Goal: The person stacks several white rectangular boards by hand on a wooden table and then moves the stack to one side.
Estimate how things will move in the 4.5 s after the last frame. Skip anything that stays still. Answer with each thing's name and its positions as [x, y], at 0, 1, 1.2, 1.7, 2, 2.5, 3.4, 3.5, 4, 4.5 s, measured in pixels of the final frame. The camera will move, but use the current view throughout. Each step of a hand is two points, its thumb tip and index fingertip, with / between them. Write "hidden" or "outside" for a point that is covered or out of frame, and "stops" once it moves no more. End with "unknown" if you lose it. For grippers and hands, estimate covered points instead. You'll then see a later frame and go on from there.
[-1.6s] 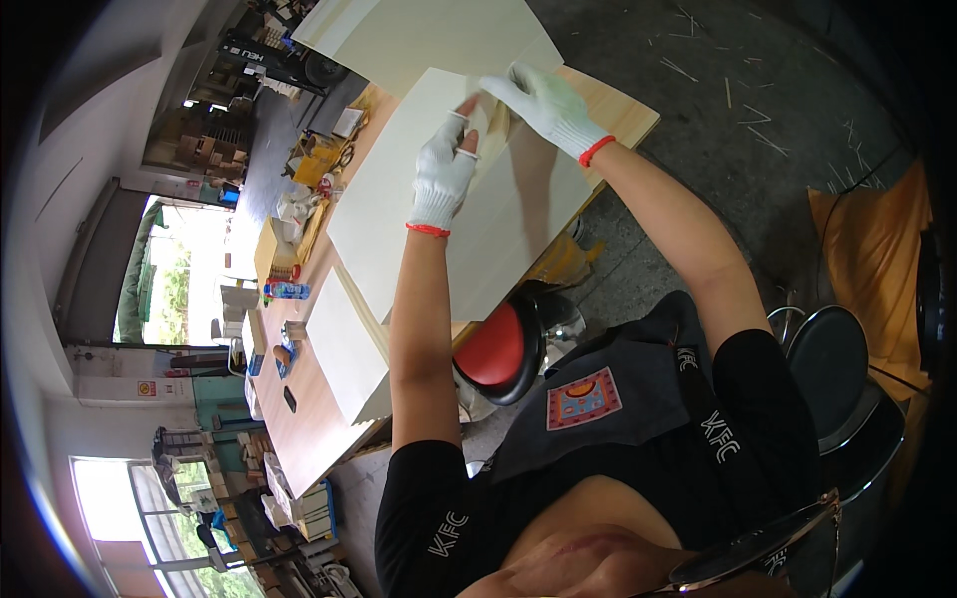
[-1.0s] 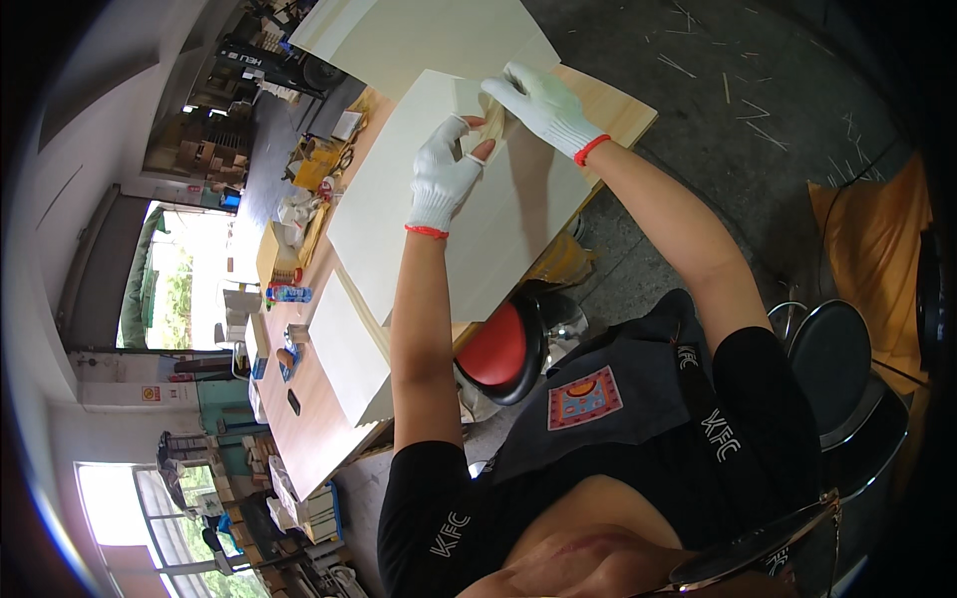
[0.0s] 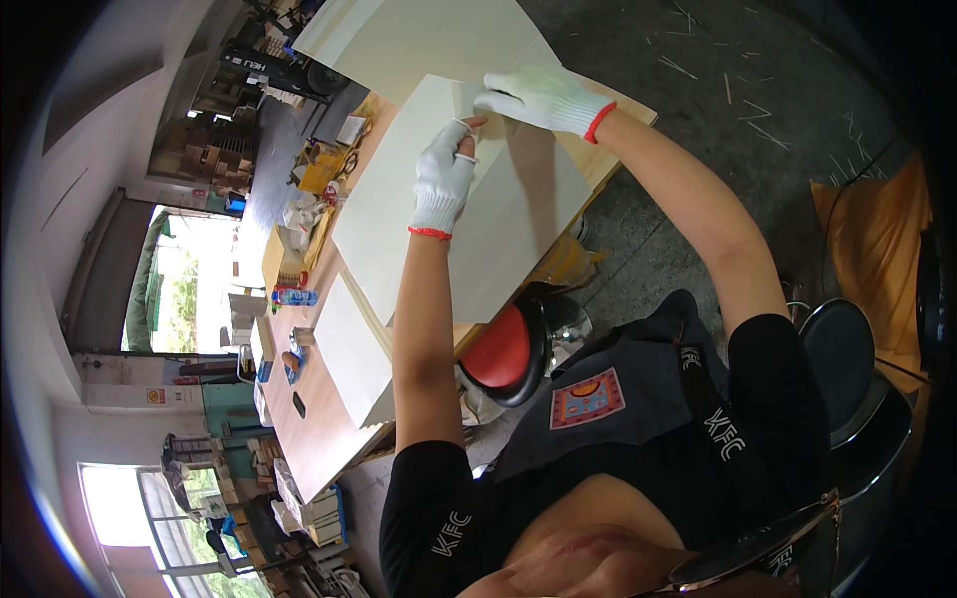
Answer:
left hand: [469, 140]/[480, 125] [484, 147]/[478, 128] [483, 144]/[478, 123] [489, 150]/[478, 129] [477, 138]/[479, 124] [486, 147]/[478, 127] [485, 144]/[479, 121] [480, 140]/[478, 120] [489, 148]/[479, 125] [472, 139]/[479, 119]
right hand: [486, 102]/[506, 97] [488, 92]/[504, 86] [491, 88]/[505, 93] [493, 87]/[504, 94] [492, 89]/[511, 101] [492, 89]/[513, 101] [492, 90]/[512, 102] [489, 91]/[514, 103] [491, 92]/[513, 103] [508, 114]/[522, 98]

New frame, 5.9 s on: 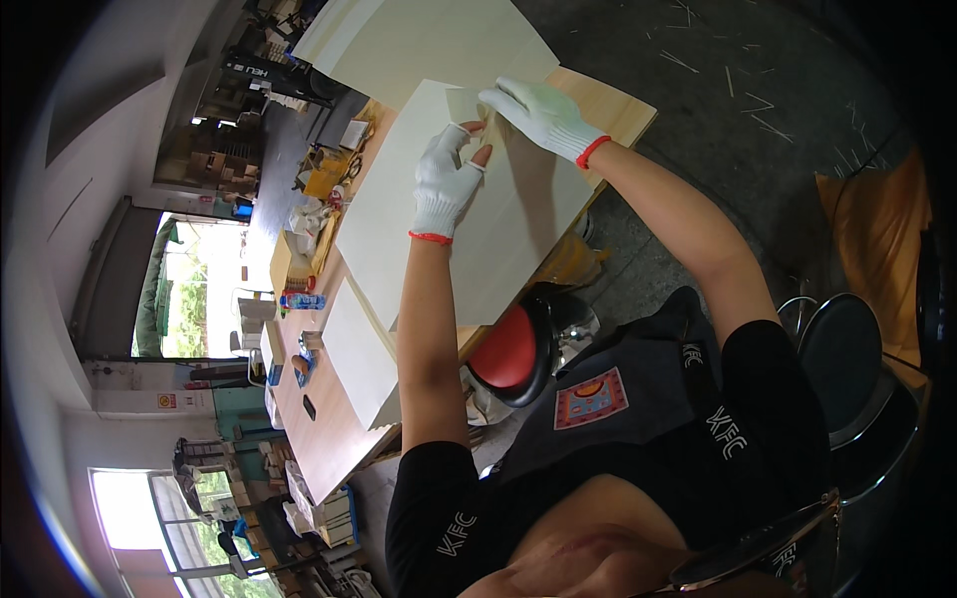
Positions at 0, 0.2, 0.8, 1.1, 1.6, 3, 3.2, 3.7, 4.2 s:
bundle of white sheets: [402, 187] [402, 187] [403, 188] [402, 188] [402, 186] [315, 327] [308, 326] [325, 348] [371, 336]
left hand: [484, 148]/[476, 126] [473, 145]/[474, 123] [474, 147]/[475, 125] [487, 153]/[478, 130] [479, 157]/[460, 107] [270, 371]/[262, 350] [265, 379]/[260, 358] [273, 388]/[245, 374] [373, 401]/[363, 390]
right hand: [487, 96]/[499, 103] [484, 99]/[504, 107] [484, 98]/[507, 106] [487, 98]/[505, 105] [502, 179]/[483, 138] [423, 323]/[383, 282] [419, 324]/[375, 283] [313, 337]/[292, 318] [393, 327]/[391, 293]

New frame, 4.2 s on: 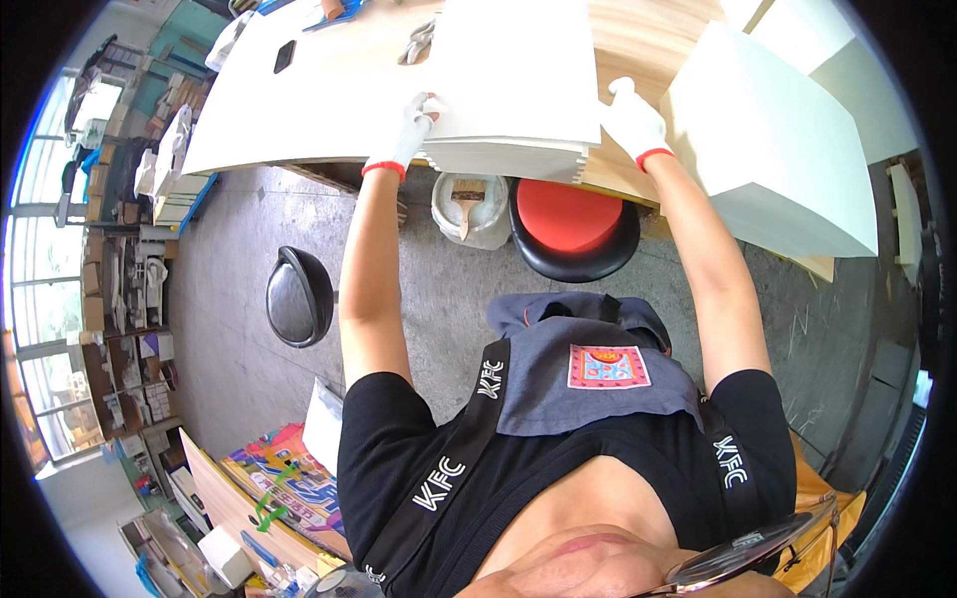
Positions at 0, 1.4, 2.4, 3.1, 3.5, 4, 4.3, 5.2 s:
bundle of white sheets: [782, 132] [782, 132] [782, 132] [777, 105] stops
left hand: [431, 114]/[430, 91] [420, 148]/[426, 123] [827, 173]/[838, 169] [839, 199]/[847, 187] [839, 202]/[851, 184] [835, 206]/[844, 191] stops
right hand: [588, 94]/[614, 71] [579, 162]/[577, 157] [861, 219]/[859, 233] [873, 207]/[859, 194] [875, 211]/[856, 202] stops

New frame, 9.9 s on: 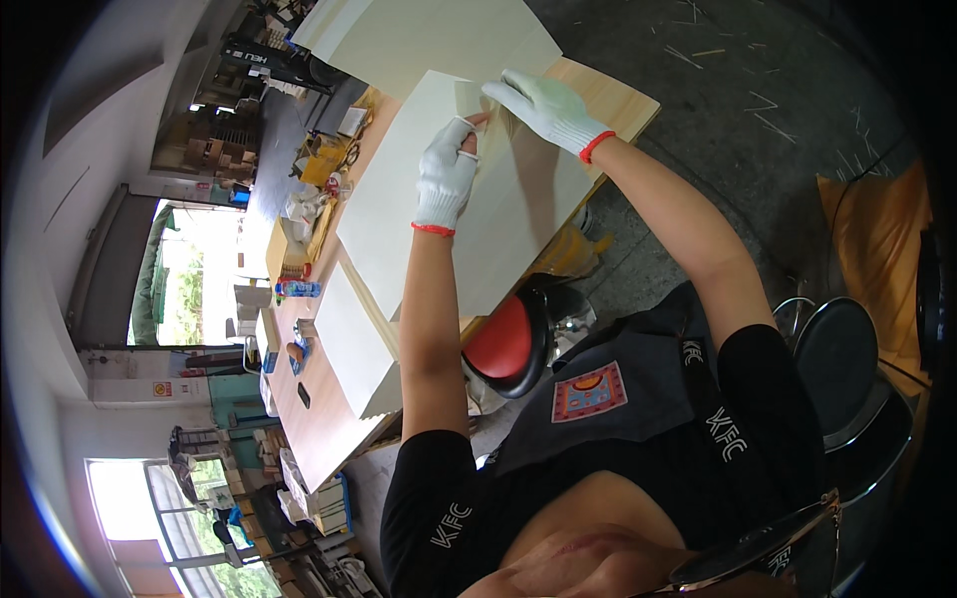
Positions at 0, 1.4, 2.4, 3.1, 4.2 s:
left hand: [480, 138]/[478, 117] [490, 145]/[484, 124] [487, 140]/[484, 122] [489, 144]/[484, 123] [495, 151]/[485, 130]

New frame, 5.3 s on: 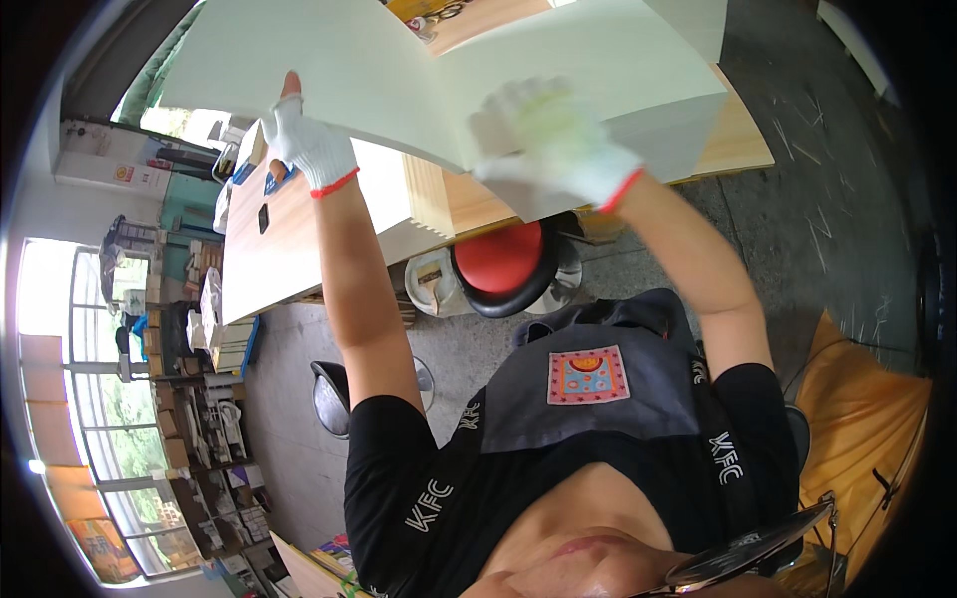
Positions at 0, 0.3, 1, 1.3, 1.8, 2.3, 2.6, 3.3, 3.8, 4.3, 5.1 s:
bundle of white sheets: [321, 63] [317, 108] [286, 119] [239, 168] [347, 158] [348, 177] [352, 182] [351, 183] [356, 173] stops
left hand: [294, 75]/[294, 54] [280, 139]/[288, 113] [241, 157]/[246, 128] [231, 183]/[229, 158] [321, 214]/[309, 204] [345, 258]/[341, 242] [346, 258]/[343, 246] [334, 263]/[334, 267] [339, 260]/[341, 253] [454, 126]/[460, 92] [650, 77]/[662, 68]
right hand: [497, 167]/[515, 93] [473, 192]/[472, 123] [463, 183]/[454, 112] [347, 162]/[302, 143] [382, 161]/[396, 142] [416, 219]/[416, 202] [425, 220]/[423, 203] [422, 220]/[413, 206] [435, 224]/[412, 211] [613, 106]/[618, 68] [695, 44]/[693, 62]

